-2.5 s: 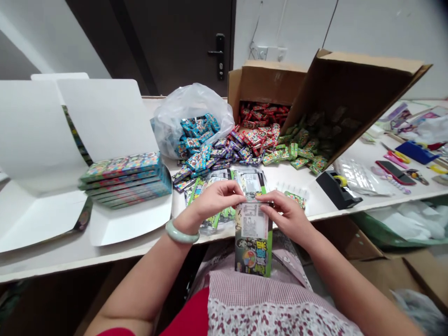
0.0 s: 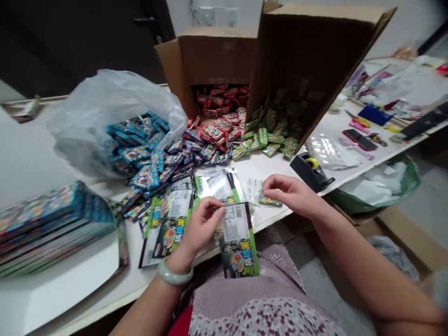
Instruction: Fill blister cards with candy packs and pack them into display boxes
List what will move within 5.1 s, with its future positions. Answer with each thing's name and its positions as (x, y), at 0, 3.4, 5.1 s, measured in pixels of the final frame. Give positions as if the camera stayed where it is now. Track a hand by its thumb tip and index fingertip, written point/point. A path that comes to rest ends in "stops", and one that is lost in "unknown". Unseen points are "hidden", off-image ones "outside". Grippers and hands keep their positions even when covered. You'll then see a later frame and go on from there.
bunch of red candy packs: (222, 100) (222, 100) (215, 106)
left hand: (223, 210)/(221, 209) (173, 83)/(153, 69) (199, 97)/(191, 91)
right hand: (264, 190)/(265, 192) (218, 70)/(221, 70) (237, 90)/(246, 92)

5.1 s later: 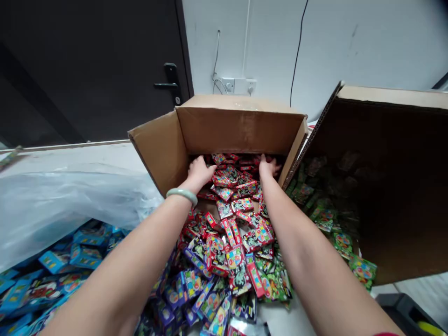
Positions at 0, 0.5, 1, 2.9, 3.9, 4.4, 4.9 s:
cardboard box of green candy: (378, 177) (378, 177) (378, 177) (441, 175) (434, 177) outside outside
bunch of red candy packs: (236, 177) (237, 193) (232, 195) (247, 229) stops
bunch of green candy packs: (322, 210) (322, 210) (322, 210) (322, 210) (309, 230) (340, 269) (348, 275)
left hand: (217, 169)/(207, 161) (230, 200)/(229, 185) (233, 183)/(226, 182) (318, 180)/(307, 178) (302, 168)/(299, 168) (326, 275)/(301, 219) unknown
right hand: (265, 159)/(275, 160) (241, 198)/(246, 187) (241, 173)/(251, 168) outside/(446, 251) (314, 189)/(312, 187) (355, 252)/(336, 234) outside

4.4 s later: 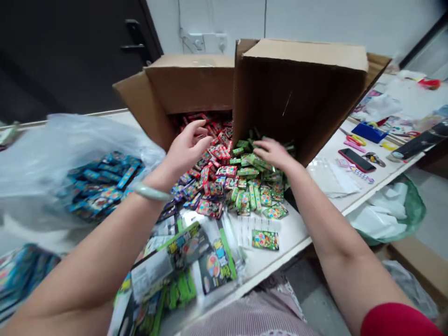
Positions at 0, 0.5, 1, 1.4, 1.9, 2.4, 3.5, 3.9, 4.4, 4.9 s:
green and black printed pouch: (168, 261) (179, 266) (150, 293) (136, 293) (148, 293) (148, 298) (159, 306) (162, 313) (162, 323) (162, 319)
green candy pack: hidden hidden hidden hidden (274, 204) (262, 209) (215, 247) (206, 277) (209, 286) (203, 291)
left hand: (211, 138)/(208, 122) (175, 292)/(164, 251) (149, 313)/(137, 275) (155, 300)/(133, 261) (160, 306)/(142, 266) (161, 311)/(140, 273) (170, 319)/(156, 277) (177, 323)/(163, 278) outside/(166, 284) (178, 329)/(162, 286)
right hand: (257, 151)/(253, 147) (206, 242)/(202, 237) (180, 269)/(176, 245) (242, 208)/(240, 198) (260, 200)/(263, 182) (268, 216)/(263, 193) (217, 270)/(208, 240) (216, 299)/(190, 279) (217, 315)/(191, 288) (192, 313)/(181, 286)

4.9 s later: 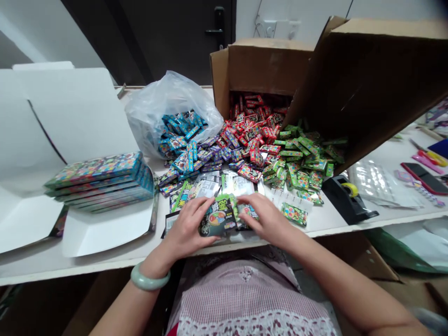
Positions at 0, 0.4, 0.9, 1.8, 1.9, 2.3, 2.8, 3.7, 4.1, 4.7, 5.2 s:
green and black printed pouch: (217, 217) (218, 212) (216, 209) (210, 211) (210, 210) (201, 207) (211, 206) (222, 211) (225, 219) (208, 216) (188, 223)
red candy pack: (249, 173) (248, 172) (253, 181) hidden hidden hidden hidden hidden hidden hidden hidden
purple candy pack: hidden hidden hidden hidden (230, 152) (243, 152) (257, 189) (260, 202) (250, 215) hidden hidden
left hand: (219, 234)/(218, 198) (218, 230)/(216, 195) (218, 225)/(213, 191) (212, 226)/(208, 193) (211, 226)/(207, 193) (205, 222)/(197, 189) (214, 224)/(209, 191) (223, 229)/(222, 194) (227, 241)/(227, 199) (215, 238)/(206, 197) (194, 247)/(180, 206)
right hand: (238, 220)/(233, 201) (251, 175)/(254, 169) (256, 194)/(261, 167) (237, 158)/(231, 156) (235, 151)/(229, 151) (245, 150)/(243, 147) (248, 185)/(252, 175) (262, 217)/(255, 187) (256, 227)/(239, 204) (224, 199)/(217, 194) (184, 163)/(187, 150)

